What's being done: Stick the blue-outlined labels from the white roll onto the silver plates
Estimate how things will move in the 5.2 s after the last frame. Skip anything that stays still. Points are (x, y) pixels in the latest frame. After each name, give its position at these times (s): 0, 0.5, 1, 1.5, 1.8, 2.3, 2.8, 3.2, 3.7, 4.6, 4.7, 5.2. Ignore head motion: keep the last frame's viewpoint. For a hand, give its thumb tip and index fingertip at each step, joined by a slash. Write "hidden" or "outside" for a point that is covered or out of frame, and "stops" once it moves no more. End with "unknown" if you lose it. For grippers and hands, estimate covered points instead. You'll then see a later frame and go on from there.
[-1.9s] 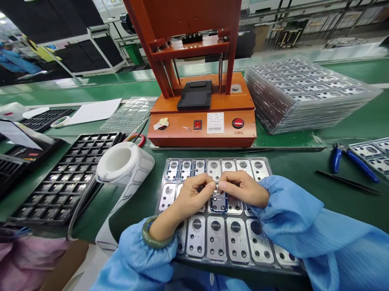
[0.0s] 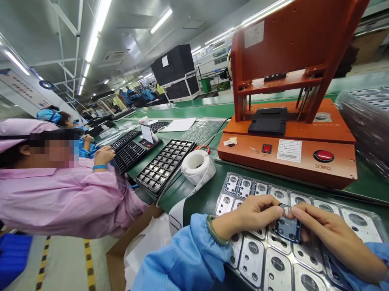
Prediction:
silver plate with holes: (288, 224) (283, 199) (282, 196) (277, 194) (279, 197) stops
blue-outlined label: hidden hidden hidden hidden hidden hidden (178, 222) (176, 224) (162, 222) (193, 211) (227, 213) (304, 215)
left hand: (284, 210)/(276, 217) (283, 201)/(274, 208) (279, 199)/(272, 203) (275, 195)/(269, 186) (270, 192)/(271, 189) (264, 220)/(271, 209) (174, 224)/(178, 225) (175, 221)/(174, 220) (161, 225)/(156, 229) (194, 220)/(189, 214) (222, 218)/(217, 211) (294, 209)/(278, 197)
right hand: (289, 208)/(290, 226) (284, 212)/(294, 229) (284, 210)/(290, 227) (289, 198)/(287, 207) (279, 209)/(275, 212) (282, 213)/(278, 210) (283, 212)/(282, 209) (285, 210)/(284, 209) (284, 211)/(282, 210) (285, 211)/(280, 210) (288, 212)/(280, 208) (325, 219)/(309, 217)

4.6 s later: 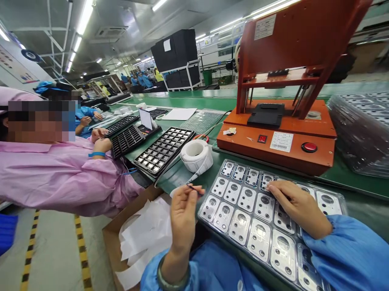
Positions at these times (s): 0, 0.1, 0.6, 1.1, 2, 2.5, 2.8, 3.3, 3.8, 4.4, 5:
blue-outlined label: (193, 185) (224, 188) (287, 190) (297, 185) (297, 179) (289, 180) (287, 183) stops
left hand: (194, 192)/(190, 188) (219, 190)/(214, 186) (280, 183)/(268, 177) (281, 184)/(277, 175) (292, 172)/(285, 177) (281, 180)/(278, 184) (280, 185)/(278, 189) stops
right hand: (272, 190)/(267, 190) (274, 190)/(268, 188) (302, 192)/(290, 194) (296, 193)/(298, 198) (308, 183)/(306, 188) (298, 188)/(296, 194) (294, 191)/(296, 200) stops

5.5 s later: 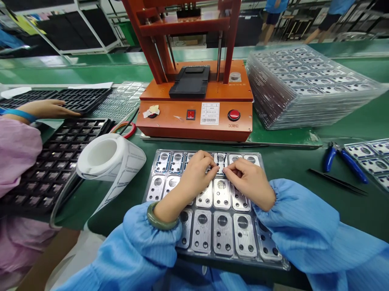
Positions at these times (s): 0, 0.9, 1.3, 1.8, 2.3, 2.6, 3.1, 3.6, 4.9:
silver plate with holes: (221, 162) (221, 162) (221, 162) (221, 162) (221, 162) (221, 162) (224, 161) (224, 157) (230, 159)
blue-outlined label: (221, 163) (221, 164) (221, 165) (221, 164) (220, 164) (221, 164) (224, 164) (224, 160) (230, 161)
left hand: (216, 167)/(215, 170) (216, 168)/(215, 170) (214, 168)/(215, 170) (215, 171)/(215, 170) (218, 173)/(215, 171) (217, 173)/(216, 170) (218, 166)/(217, 165) (221, 167)/(216, 166) (221, 174)/(222, 174)
right hand: (227, 169)/(228, 176) (230, 172)/(231, 177) (230, 172)/(231, 178) (227, 172)/(231, 178) (226, 172)/(230, 177) (226, 173)/(231, 177) (231, 171)/(230, 172) (235, 172)/(231, 170) (227, 173)/(231, 181)

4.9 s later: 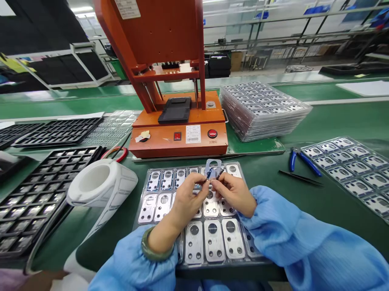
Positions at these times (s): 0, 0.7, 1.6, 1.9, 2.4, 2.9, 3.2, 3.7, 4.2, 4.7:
silver plate with holes: (213, 170) (213, 173) (216, 177) (217, 181) (217, 181) (215, 183) (213, 189) (212, 194) (212, 198) (212, 202)
blue-outlined label: (213, 171) (213, 174) (216, 178) (217, 182) (217, 182) (215, 184) (213, 191) (212, 196) (212, 200) (212, 204)
left hand: (206, 183)/(206, 183) (209, 185)/(202, 166) (211, 188)/(209, 169) (214, 192)/(212, 174) (214, 189)/(211, 178) (208, 185)/(210, 184) (207, 183)/(208, 186) (207, 186)/(209, 187) (204, 183)/(208, 193) (211, 182)/(206, 194)
right hand: (211, 182)/(216, 189) (214, 176)/(217, 179) (220, 174)/(217, 179) (222, 172)/(219, 177) (223, 173)/(220, 179) (221, 176)/(220, 180) (218, 182)/(217, 186) (216, 186)/(217, 191) (215, 188)/(217, 195) (211, 189)/(215, 196)

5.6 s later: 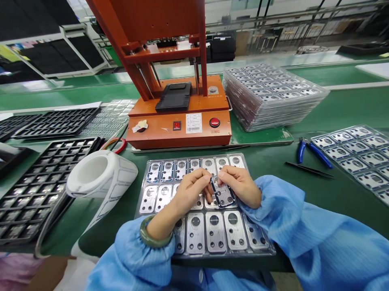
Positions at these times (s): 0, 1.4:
silver plate with holes: (222, 191) (206, 175)
blue-outlined label: (222, 192) (206, 176)
left hand: (214, 176)/(211, 184) (197, 162)/(193, 171)
right hand: (217, 174)/(220, 186) (213, 183)/(217, 186)

